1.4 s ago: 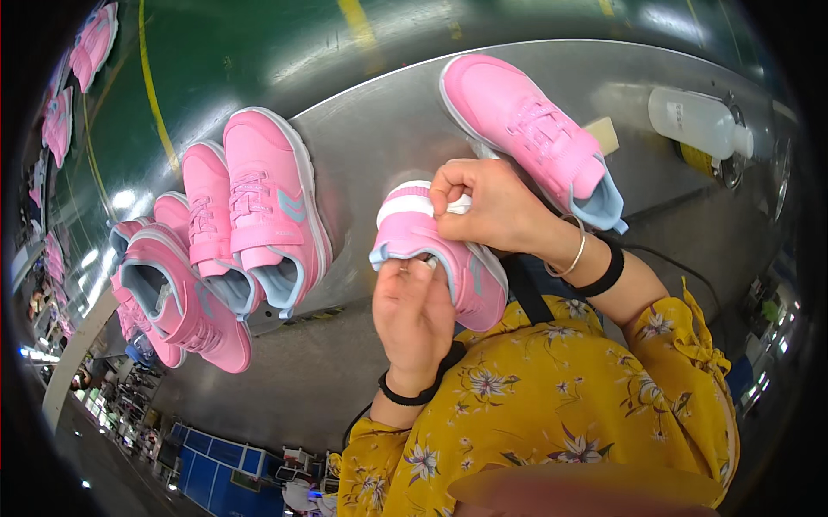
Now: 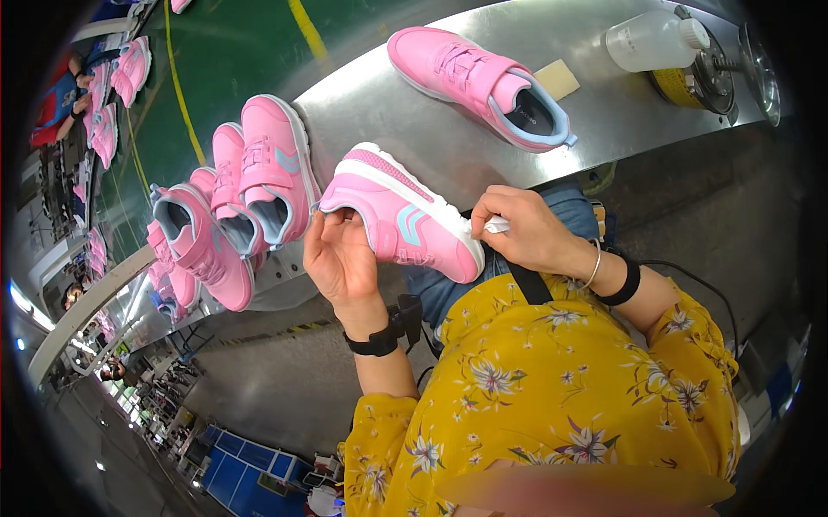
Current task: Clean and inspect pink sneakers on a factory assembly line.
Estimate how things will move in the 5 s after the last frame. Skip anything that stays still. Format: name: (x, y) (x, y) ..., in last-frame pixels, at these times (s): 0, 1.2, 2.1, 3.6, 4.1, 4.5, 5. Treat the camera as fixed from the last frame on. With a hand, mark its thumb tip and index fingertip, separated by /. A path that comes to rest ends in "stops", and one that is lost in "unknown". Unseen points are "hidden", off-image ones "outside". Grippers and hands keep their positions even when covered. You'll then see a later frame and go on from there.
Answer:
pink sneaker with strap: (404, 217) (405, 218) (380, 227) (222, 1) (206, 39) (181, 71) (181, 71)
pink sneaker with strap: (479, 85) (479, 85) (479, 85) (178, 49) (173, 73) (157, 108) (157, 108)
small white cloth: (494, 225) (479, 201) (512, 217) (492, 149) (492, 151) (490, 146) (491, 141)
left hand: (314, 215)/(327, 196) (306, 236)/(317, 214) (302, 220)/(310, 212) (268, 72)/(234, 68) (219, 97)/(193, 80) (156, 228)/(133, 219) (179, 219)/(161, 192)
right hand: (482, 229)/(480, 223) (471, 208)/(467, 196) (501, 213)/(499, 211) (479, 136)/(479, 131) (476, 144)/(477, 143) (476, 139)/(475, 136) (476, 134)/(476, 131)

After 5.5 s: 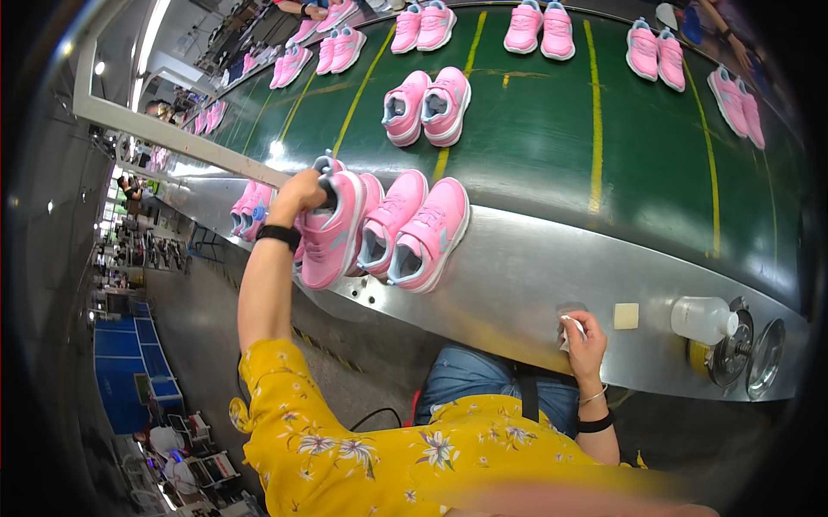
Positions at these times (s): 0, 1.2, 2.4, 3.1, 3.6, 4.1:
pink sneaker with strap: (333, 229) (506, 252) (520, 266) stops
pink sneaker with strap: (307, 226) (549, 307) (565, 308) stops
small white cloth: (569, 331) (663, 359) (756, 355) (757, 352) (632, 326) (598, 298)
left hand: (323, 194)/(320, 186) (499, 335)/(514, 333) (543, 364)/(544, 343) (551, 373)/(551, 344) (559, 375)/(557, 347) (560, 384)/(561, 356)
right hand: (568, 321)/(569, 319) (664, 354)/(668, 350) (755, 355)/(758, 351) (759, 348)/(763, 342) (638, 325)/(642, 317) (594, 296)/(596, 289)

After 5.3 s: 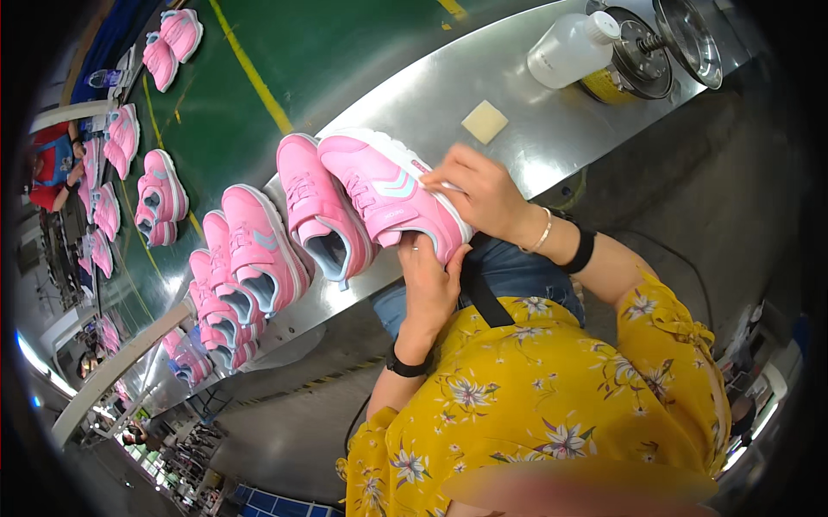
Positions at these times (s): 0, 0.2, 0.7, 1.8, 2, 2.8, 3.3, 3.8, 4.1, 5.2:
pink sneaker with strap: (321, 209) (321, 209) (321, 209) (321, 209) (321, 209) (321, 209) (321, 209) (321, 209) (321, 209) (339, 183)
pink sneaker with strap: (395, 191) (398, 188) (393, 191) (419, 195) (412, 193) (415, 185) (425, 179) (432, 174) (426, 157) (432, 133)
small white cloth: (431, 182) (470, 222) (462, 206) (469, 142) (400, 116) (455, 172) (491, 194) (515, 223) (593, 115) (626, 33)
left hand: (465, 247)/(432, 226) (465, 250)/(438, 224) (446, 254)/(450, 233) (326, 162)/(353, 143) (320, 155)/(347, 143) (325, 140)/(347, 132) (359, 153)/(349, 137) (382, 160)/(362, 132) (358, 118)/(388, 112) (361, 224)/(351, 220)
right hand: (445, 193)/(437, 188) (470, 221)/(464, 214) (467, 207)/(462, 201) (469, 152)/(464, 133) (408, 126)/(395, 110) (469, 185)/(462, 180) (493, 202)/(489, 197) (524, 218)/(520, 216) (599, 127)/(600, 110) (597, 25)/(620, 15)

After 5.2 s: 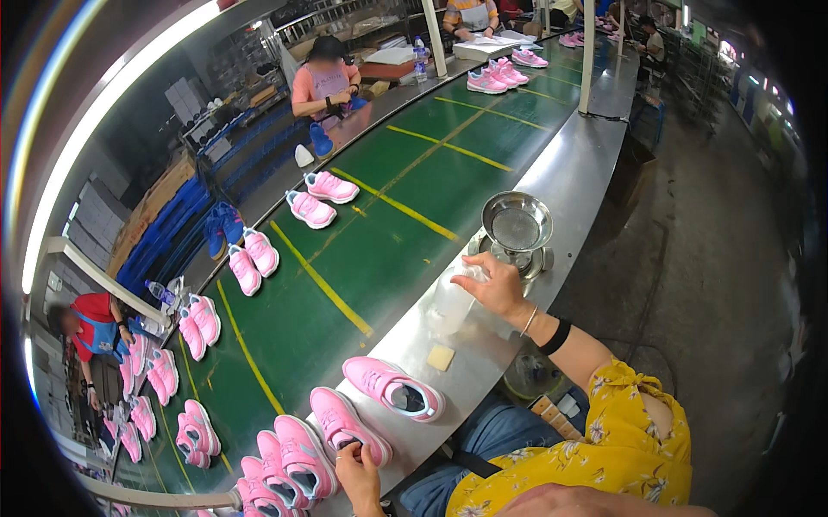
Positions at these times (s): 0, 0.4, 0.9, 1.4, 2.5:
pink sneaker with strap: (347, 424) (349, 420) (351, 420) (351, 442) (379, 444)
small white cloth: (474, 273) (449, 301) (454, 300) (445, 270) (324, 429)
translucent plastic bottle: (454, 296) (411, 267) (418, 267) (440, 294) (401, 330)
left hand: (364, 445)/(358, 444) (378, 433)/(361, 446) (377, 431)/(365, 445) (360, 454)/(367, 465) (396, 458)/(402, 467)
right hand: (454, 282)/(467, 262) (443, 262)/(430, 264) (449, 262)/(436, 263) (439, 279)/(445, 258) (336, 429)/(331, 424)

